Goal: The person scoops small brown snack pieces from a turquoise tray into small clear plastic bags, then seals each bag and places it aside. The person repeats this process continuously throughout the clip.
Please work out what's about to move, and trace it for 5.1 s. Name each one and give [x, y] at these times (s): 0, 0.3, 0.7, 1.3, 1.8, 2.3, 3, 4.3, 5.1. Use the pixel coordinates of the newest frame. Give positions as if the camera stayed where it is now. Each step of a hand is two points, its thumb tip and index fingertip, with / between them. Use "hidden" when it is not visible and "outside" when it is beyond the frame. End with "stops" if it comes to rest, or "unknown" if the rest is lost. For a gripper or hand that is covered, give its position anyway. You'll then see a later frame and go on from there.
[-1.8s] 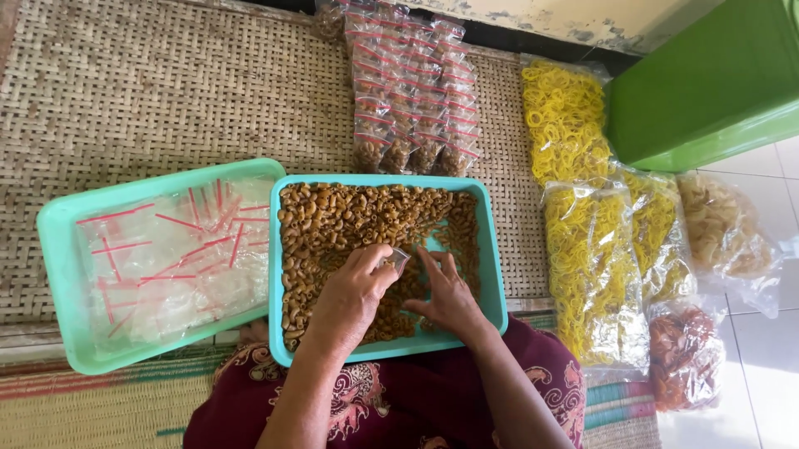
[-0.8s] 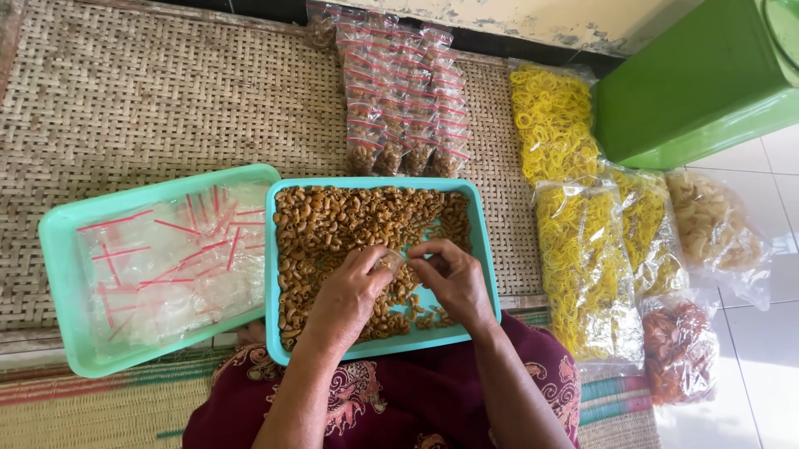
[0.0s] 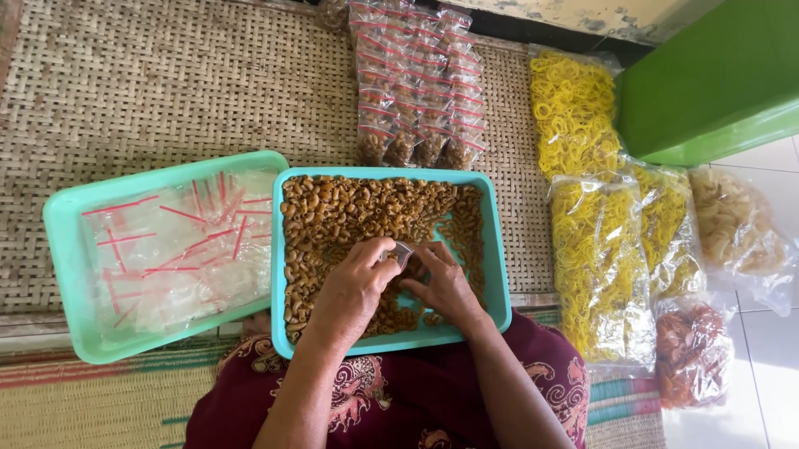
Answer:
right hand: [400, 285]/[407, 247] [413, 273]/[410, 264] [411, 264]/[412, 248] [397, 297]/[411, 238] [407, 273]/[408, 264] [413, 267]/[409, 260] [399, 283]/[407, 266] [404, 312]/[415, 253] [416, 279]/[412, 268]

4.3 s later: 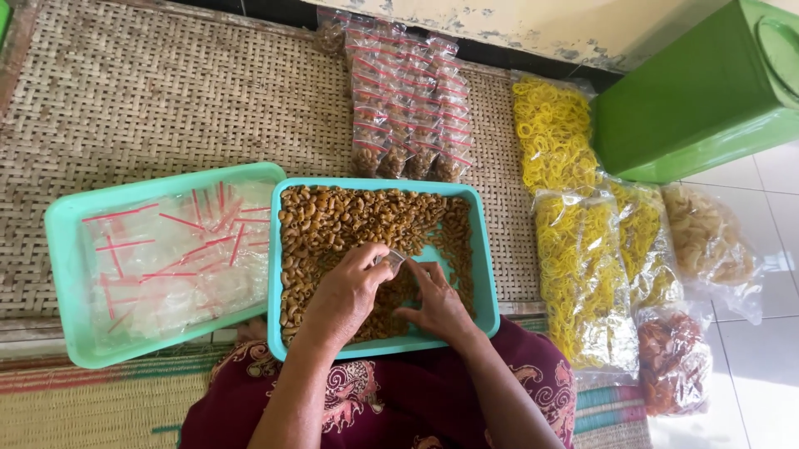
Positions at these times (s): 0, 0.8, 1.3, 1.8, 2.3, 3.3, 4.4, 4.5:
right hand: [397, 317]/[408, 259] [409, 283]/[405, 273] [399, 263]/[399, 245] [395, 294]/[397, 262] [417, 275]/[419, 262] [381, 297]/[387, 262] [414, 327]/[425, 277] [405, 321]/[419, 272]

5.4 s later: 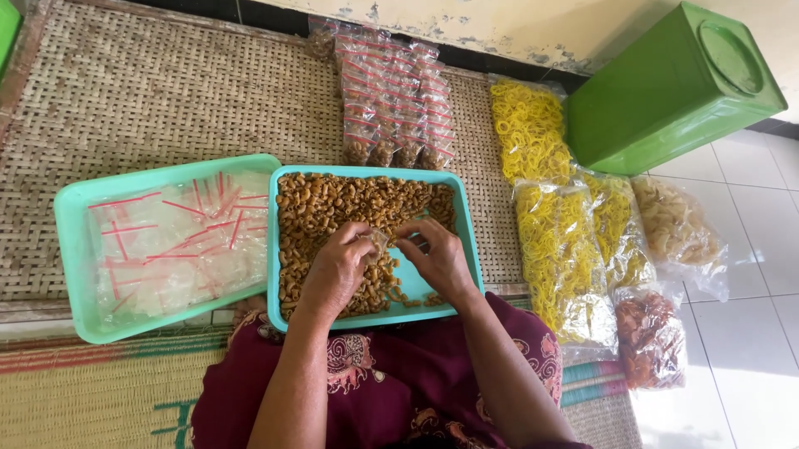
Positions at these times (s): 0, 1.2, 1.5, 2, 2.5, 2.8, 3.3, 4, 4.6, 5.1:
right hand: [397, 242]/[399, 232] [394, 274]/[389, 262] [400, 250]/[399, 240] [403, 303]/[415, 256] [391, 283]/[387, 267] [402, 266]/[400, 260] [399, 279]/[408, 242] [392, 282]/[391, 277] [409, 245]/[411, 235] [384, 288]/[383, 276]

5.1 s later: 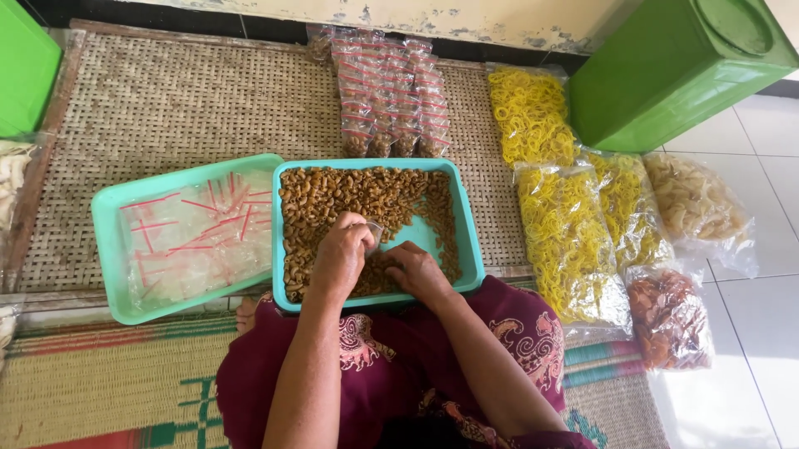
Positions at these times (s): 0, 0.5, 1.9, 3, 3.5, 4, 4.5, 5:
right hand: [385, 271]/[383, 260] [378, 236]/[371, 225] [391, 219]/[389, 208] [388, 220]/[385, 212] [377, 214]/[369, 203] [379, 233]/[389, 200] [390, 219]/[389, 205] [392, 247]/[395, 213]

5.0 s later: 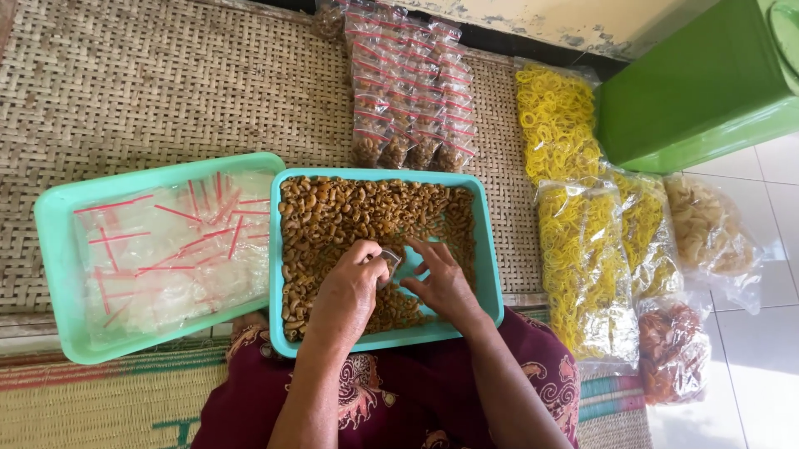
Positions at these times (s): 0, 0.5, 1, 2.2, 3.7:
small clear zip bag: [388, 261] [388, 264] [384, 288] [400, 300] [400, 299]
left hand: [373, 278]/[379, 284] [376, 276]/[379, 286] [382, 285]/[387, 293] [399, 285]/[395, 276] [390, 278]/[398, 282]
right hand: [404, 280]/[410, 241] [404, 267]/[403, 262] [394, 299]/[390, 280] [412, 288]/[405, 282] [413, 284]/[405, 287]

